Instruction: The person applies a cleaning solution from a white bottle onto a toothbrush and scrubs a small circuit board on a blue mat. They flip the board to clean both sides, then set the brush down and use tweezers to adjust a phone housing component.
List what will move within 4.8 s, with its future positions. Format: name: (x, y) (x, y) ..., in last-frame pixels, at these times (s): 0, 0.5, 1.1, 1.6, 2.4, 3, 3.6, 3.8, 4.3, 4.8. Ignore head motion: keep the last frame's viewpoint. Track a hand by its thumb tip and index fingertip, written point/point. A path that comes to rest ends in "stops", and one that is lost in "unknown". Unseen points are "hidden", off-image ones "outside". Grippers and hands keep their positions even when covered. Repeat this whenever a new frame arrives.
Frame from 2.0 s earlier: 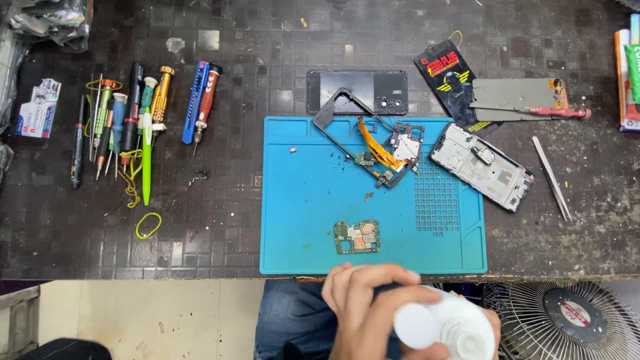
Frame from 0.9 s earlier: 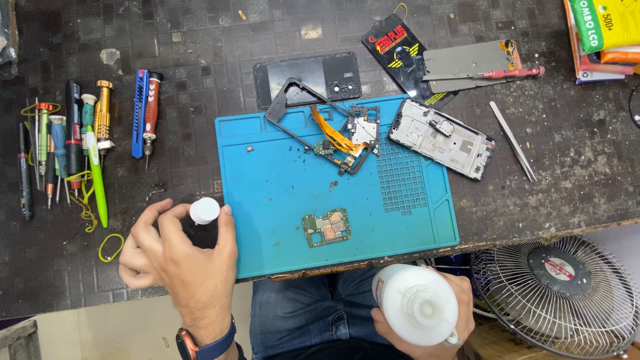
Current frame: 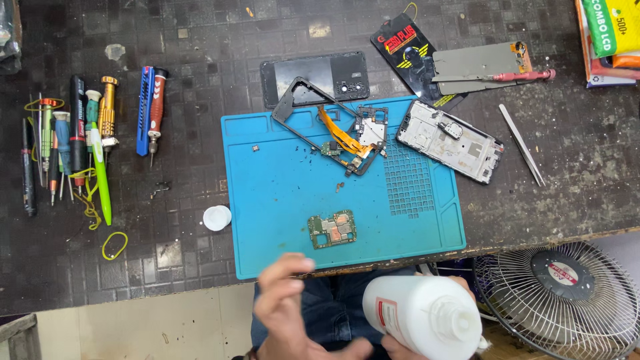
white plastic cleaner bottle: (420, 313) (428, 347) (418, 354) (398, 309) (485, 165) (496, 132) (497, 124) (489, 126) (488, 119) (490, 110)
orange and white toothbrush: hidden (496, 323) (395, 294) (331, 215) (319, 230) (313, 231) stops
left hand: (347, 316)/(290, 278) (411, 356)/(427, 329) (398, 359)/(407, 333) (385, 348)/(369, 269) (285, 248)/(266, 277) (277, 243)/(259, 274) stops
right hand: (391, 324)/(421, 284) (508, 319)/(491, 313) (466, 298)/(406, 262) (375, 341)/(408, 254) (422, 182)/(424, 162) (415, 171)/(402, 159) (413, 172)/(394, 164) (405, 175)/(390, 166) (410, 167)/(390, 159) (401, 174)/(387, 159)

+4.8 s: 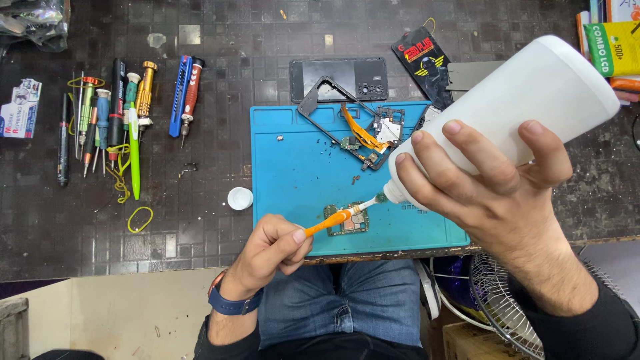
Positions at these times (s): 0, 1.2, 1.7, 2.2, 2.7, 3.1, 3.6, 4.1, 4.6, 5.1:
white plastic cleaner bottle: (508, 116) (510, 114) (503, 110) (501, 107) (506, 105) (508, 109) (505, 109) (480, 108) (346, 26) (242, 34)
orange and white toothbrush: (331, 221) (333, 219) (332, 220) (331, 220) (332, 219) (332, 219) (332, 220) (331, 219) (319, 212) (316, 222)
right hand: (421, 172)/(412, 155) (414, 174)/(406, 153) (411, 179)/(404, 159) (412, 178)/(406, 158) (410, 182)/(405, 158) (425, 186)/(400, 161) (411, 181)/(407, 161) (405, 170)/(395, 152) (330, 58)/(350, 5) (257, 66)/(288, 4)

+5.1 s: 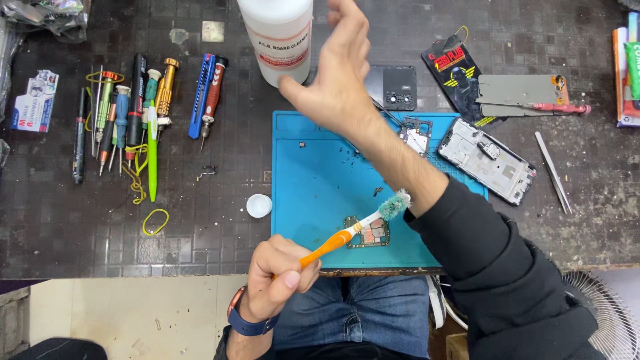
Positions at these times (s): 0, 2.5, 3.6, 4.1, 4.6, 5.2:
orange and white toothbrush: (337, 241) (339, 235) (420, 256) (376, 285) (344, 300) (428, 281)
left hand: (296, 277)/(276, 289) (295, 271)/(276, 285) (367, 226)/(347, 211) (366, 232)/(360, 205) (368, 231)/(362, 203) (363, 235)/(357, 203)
right hand: (286, 72)/(324, 10) (467, 59)/(482, 38) (453, 263)/(430, 247) (446, 292)/(454, 290) (348, 304)/(344, 283) (427, 291)/(413, 264)

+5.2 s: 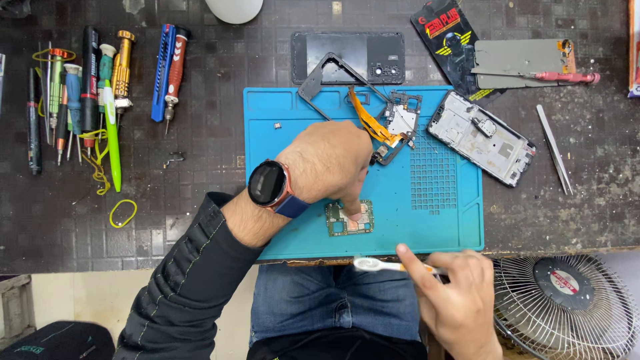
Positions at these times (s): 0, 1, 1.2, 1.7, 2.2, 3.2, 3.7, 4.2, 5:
orange and white toothbrush: (415, 268) (432, 235) (414, 235) (431, 237) (450, 239) (422, 235) (429, 234) stops
right hand: (414, 276)/(400, 251) (421, 249)/(393, 221) (419, 253)/(388, 223) (426, 253)/(396, 223) (446, 251)/(420, 223) (414, 251)/(392, 228) (415, 248)/(391, 226) stops

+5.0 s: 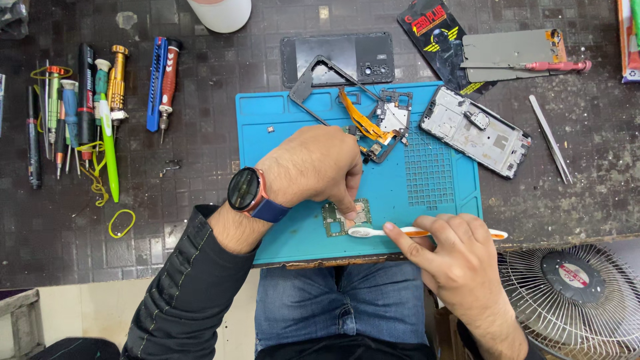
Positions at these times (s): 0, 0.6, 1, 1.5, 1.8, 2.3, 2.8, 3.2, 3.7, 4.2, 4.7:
orange and white toothbrush: (426, 233) (410, 234) (455, 226) (404, 238) (391, 251) (377, 272) (377, 277) (376, 276) (368, 267) (381, 291) (366, 269)
right hand: (413, 247)/(382, 225) (403, 248)/(375, 227) (451, 239)/(424, 215) (398, 252)/(372, 224) (391, 270)/(370, 235) (372, 280)/(361, 243) (373, 286)/(362, 245) (374, 286)/(363, 246) (369, 285)/(359, 241) (380, 305)/(376, 261) (367, 293)/(349, 240)

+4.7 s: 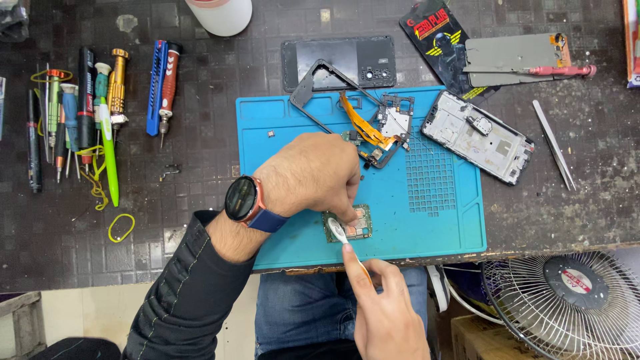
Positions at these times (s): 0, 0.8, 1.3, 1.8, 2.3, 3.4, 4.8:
orange and white toothbrush: (364, 272) (354, 253) (356, 256) (360, 257) stops
left hand: (347, 226)/(335, 201) (349, 234)/(338, 214) (352, 239)/(340, 219) (348, 235)/(337, 215) (346, 229)/(336, 206) stops
right hand: (365, 296)/(347, 243) (361, 264)/(346, 244) (358, 272)/(346, 248) (372, 291)/(350, 250) (363, 282)/(340, 234) (373, 287)/(345, 237) (368, 294)/(344, 240)

